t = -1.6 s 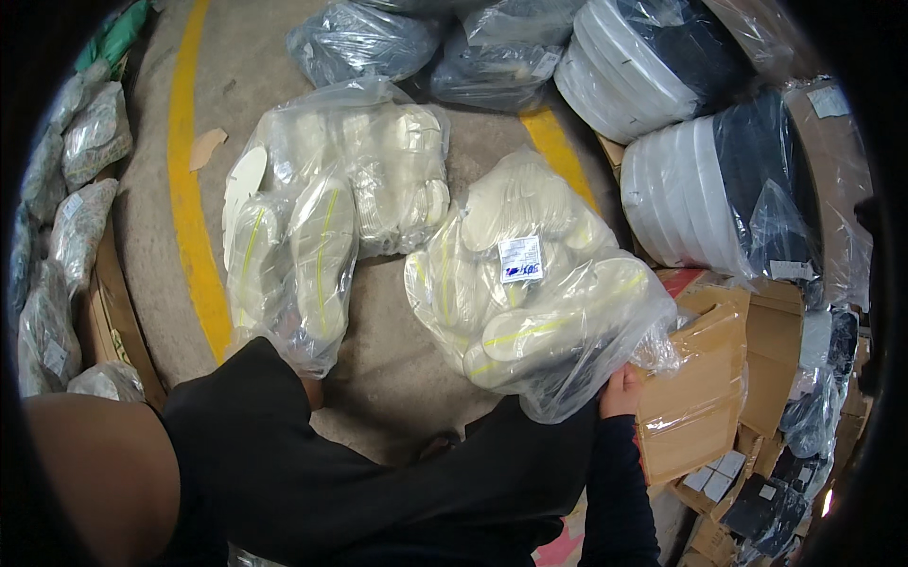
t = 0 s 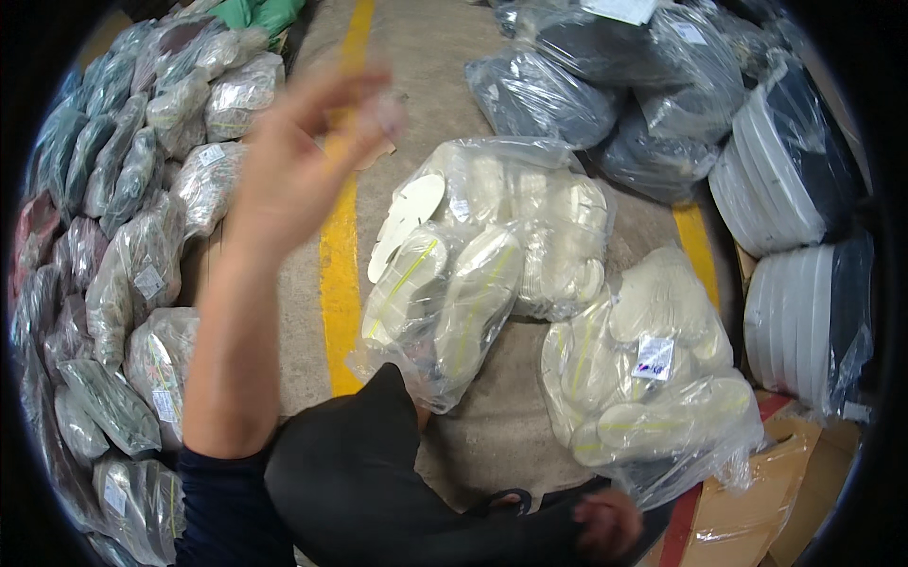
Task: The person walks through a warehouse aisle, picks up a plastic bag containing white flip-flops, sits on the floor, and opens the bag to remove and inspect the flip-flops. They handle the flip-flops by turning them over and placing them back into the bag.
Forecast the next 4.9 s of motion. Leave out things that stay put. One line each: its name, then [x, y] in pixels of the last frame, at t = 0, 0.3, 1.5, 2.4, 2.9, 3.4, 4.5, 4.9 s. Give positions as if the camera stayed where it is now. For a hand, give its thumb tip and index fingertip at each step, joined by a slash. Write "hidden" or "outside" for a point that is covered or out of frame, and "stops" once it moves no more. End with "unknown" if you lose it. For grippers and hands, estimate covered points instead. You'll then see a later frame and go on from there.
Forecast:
clear plastic bag of white soles: [437, 312] [433, 312] [276, 306] [345, 283] [356, 280] stops
white shoe sole with yellow stripe: [404, 223] [404, 223] [404, 223] [518, 311] [616, 297] [684, 503] [692, 404] [714, 408]
open clear plastic bag of white soles: [674, 437] [674, 437] [674, 437] [674, 437] [674, 437] [720, 400] [704, 431] [691, 399]
left hand: [388, 119]/[383, 86] [390, 278]/[371, 255] [265, 329]/[258, 317] [410, 352]/[401, 348] [595, 308]/[594, 291] [650, 484]/[653, 460] [674, 389]/[682, 346] [691, 392]/[699, 353]
right hand: [596, 504]/[589, 498] [508, 371]/[513, 365] [353, 314]/[358, 289] [536, 343]/[539, 326] [625, 458]/[649, 439] [744, 419]/[771, 392] [676, 455]/[677, 420] [709, 410]/[715, 395]

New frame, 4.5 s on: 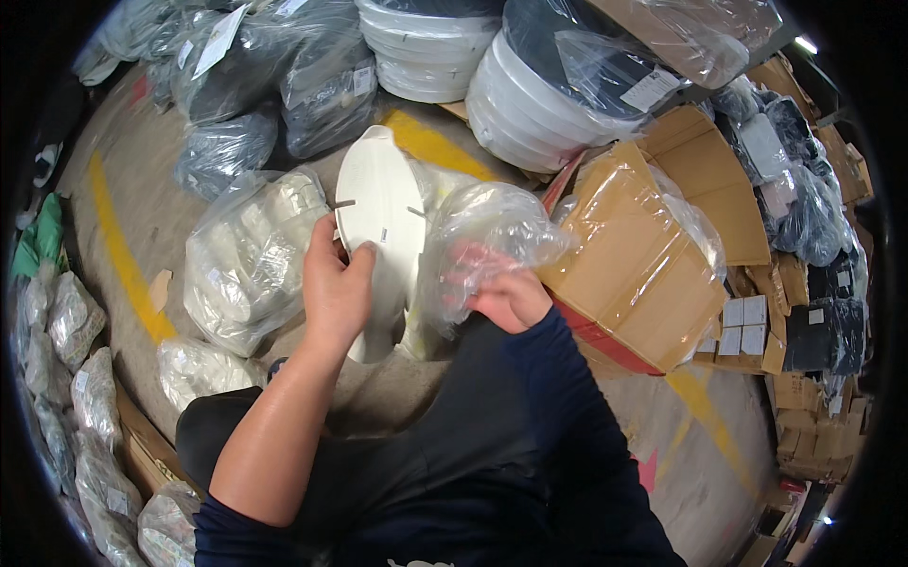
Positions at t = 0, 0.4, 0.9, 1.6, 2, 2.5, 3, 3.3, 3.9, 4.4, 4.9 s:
white shoe sole with yellow stripe: [380, 241] [376, 229] [395, 224] [445, 219] [392, 221] [433, 232] [436, 238] [433, 241] [421, 293] [418, 297] [340, 187]
white shoe sole with yellow stripe: hidden hidden hidden [470, 227] [469, 240] [563, 234] [568, 234] [563, 232] [463, 297] [459, 297] [390, 171]
open clear plastic bag of white soles: [485, 244] [481, 234] [503, 227] [545, 217] stops
left hand: [367, 246]/[352, 216] [363, 237]/[352, 208] [375, 241]/[375, 210] [431, 255]/[436, 214] [394, 243]/[409, 205] [399, 243]/[417, 211] [403, 249]/[421, 218] [401, 248]/[420, 216] [382, 228]/[424, 245] [378, 233]/[428, 253] [288, 166]/[343, 149]
right hand: [464, 281]/[442, 259] [502, 226]/[501, 211] [511, 223]/[519, 213] [467, 253]/[480, 226] [471, 237]/[486, 215] [582, 214]/[588, 193] [587, 222]/[592, 198] [584, 221]/[587, 197] [442, 237]/[427, 248] [416, 234]/[439, 221] [409, 273]/[396, 207]

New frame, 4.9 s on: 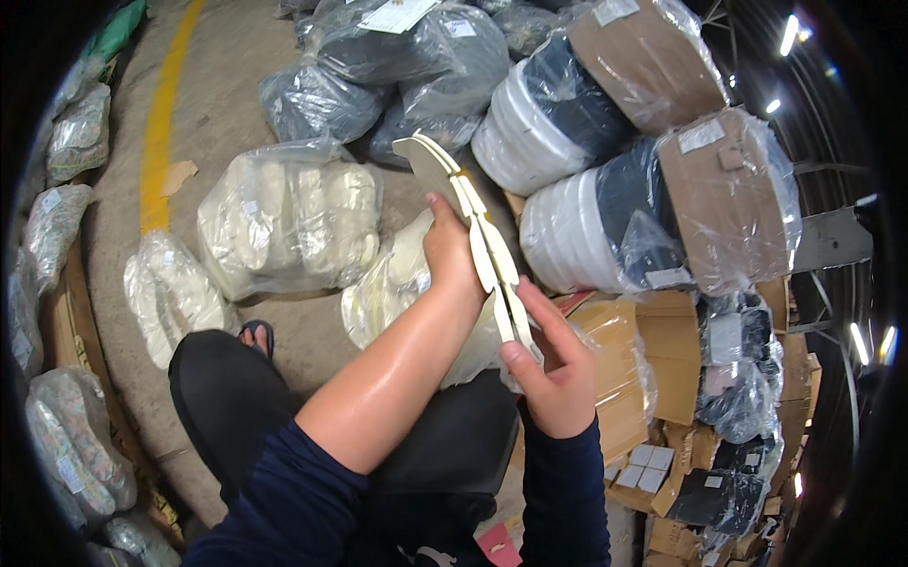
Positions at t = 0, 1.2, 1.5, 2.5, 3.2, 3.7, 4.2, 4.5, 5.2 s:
white shoe sole with yellow stripe: [472, 248] [433, 237] [441, 247] [373, 102] hidden hidden hidden hidden hidden
white shoe sole with yellow stripe: [495, 252] [452, 238] [458, 247] outside hidden hidden hidden hidden hidden
left hand: [427, 194]/[468, 210] [398, 209]/[437, 215] [403, 217]/[443, 222] [340, 98]/[331, 87] unknown
right hand: [512, 344]/[521, 297] [483, 321]/[478, 290] [478, 318]/[482, 285] [422, 163]/[423, 112] unknown

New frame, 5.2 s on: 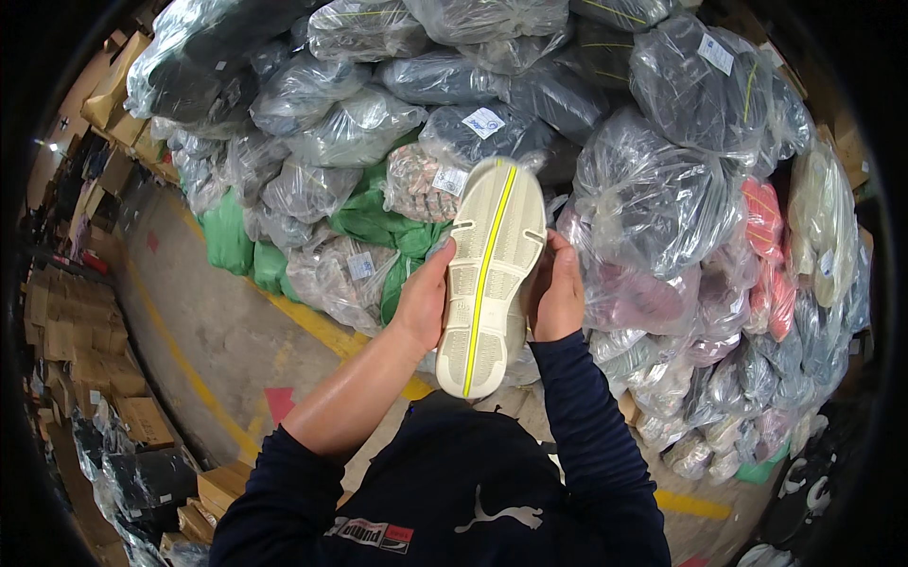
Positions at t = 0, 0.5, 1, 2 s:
white shoe sole with yellow stripe: [488, 276] [428, 230] [440, 247] [460, 268]
white shoe sole with yellow stripe: [522, 298] [496, 269] [531, 256] [533, 283]
left hand: [449, 243]/[485, 241] [406, 250]/[432, 225] [330, 237]/[430, 219] [352, 220]/[457, 211]
right hand: [549, 248]/[534, 229] [519, 257]/[520, 240] [605, 238]/[562, 213] [606, 261]/[561, 234]

